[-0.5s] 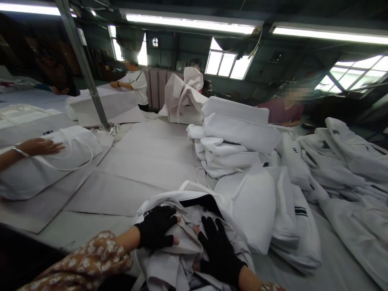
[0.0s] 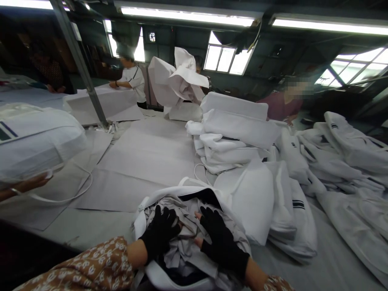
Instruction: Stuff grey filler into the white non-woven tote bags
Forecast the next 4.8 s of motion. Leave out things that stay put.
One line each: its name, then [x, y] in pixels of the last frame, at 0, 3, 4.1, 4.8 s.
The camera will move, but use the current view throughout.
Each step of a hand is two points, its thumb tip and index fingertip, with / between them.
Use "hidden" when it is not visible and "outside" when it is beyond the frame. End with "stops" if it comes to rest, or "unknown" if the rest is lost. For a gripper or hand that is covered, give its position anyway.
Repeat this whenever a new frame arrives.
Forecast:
white tote bag: [191, 236] [190, 222] [194, 238] [198, 237]
crumpled grey filler paper: [189, 237] [234, 242] stops
left hand: [169, 248]/[182, 226] [227, 223]/[226, 217] [214, 245]/[228, 215] [215, 233]/[222, 212]
right hand: [198, 242]/[196, 215] [220, 230]/[217, 233] outside/[236, 282] [229, 250]/[225, 240]

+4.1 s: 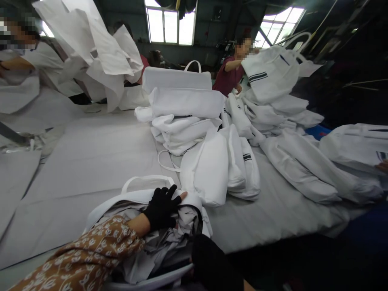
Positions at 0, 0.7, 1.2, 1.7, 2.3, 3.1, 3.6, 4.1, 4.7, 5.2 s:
white tote bag: [149, 234] [153, 231] [154, 229] [152, 236] [157, 232] [149, 239] [147, 241] [145, 236] [137, 243] [138, 239]
crumpled grey filler paper: [159, 247] [157, 235] [153, 238] [174, 250] [192, 251] [185, 253] [143, 252] [83, 260] [70, 270] [84, 248]
left hand: [176, 227]/[184, 193] [173, 216]/[178, 192] [152, 214]/[159, 203] [148, 242]/[164, 230] unknown
right hand: [192, 268]/[192, 254] [185, 228]/[180, 220] [185, 237]/[184, 227] [184, 253]/[190, 255] [217, 234]/[209, 220] [212, 233]/[223, 242] [187, 235]/[187, 232] [139, 256]/[136, 245] [142, 246]/[135, 241] [119, 268]/[131, 250]

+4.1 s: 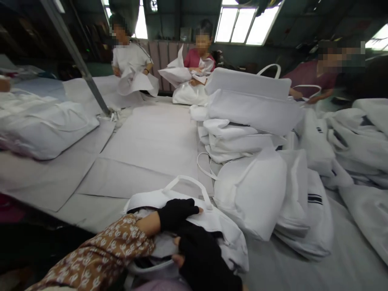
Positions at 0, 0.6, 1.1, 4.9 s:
white tote bag: [185, 236] [175, 238] [175, 234] [169, 219]
crumpled grey filler paper: [164, 242] [165, 245] [176, 228] hidden
left hand: [191, 222]/[199, 210] [149, 232]/[155, 220] [163, 229]/[164, 210] [155, 218]/[154, 197]
right hand: [182, 255]/[180, 243] [176, 242]/[170, 233] [159, 253]/[170, 242] [213, 190]/[211, 194]

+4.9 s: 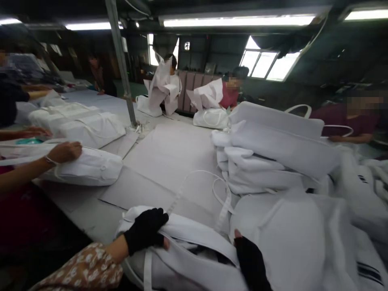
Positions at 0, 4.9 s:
white tote bag: [185, 257] [138, 236]
left hand: [170, 251]/[170, 224] [121, 211]/[118, 216]

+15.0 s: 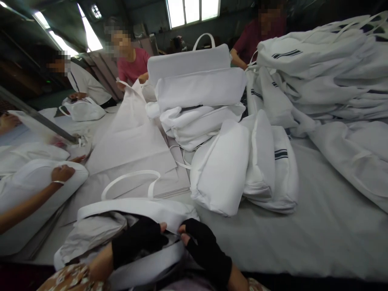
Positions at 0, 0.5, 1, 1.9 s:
white tote bag: [127, 241] [125, 246] [123, 250] [121, 242]
crumpled grey filler paper: [97, 233] [104, 241] [98, 242] [93, 228]
left hand: [168, 225]/[167, 234] [152, 275]/[152, 249] unknown
right hand: [186, 236]/[182, 232] [182, 256]/[177, 240] [170, 268]/[170, 256] [168, 265]/[170, 250]

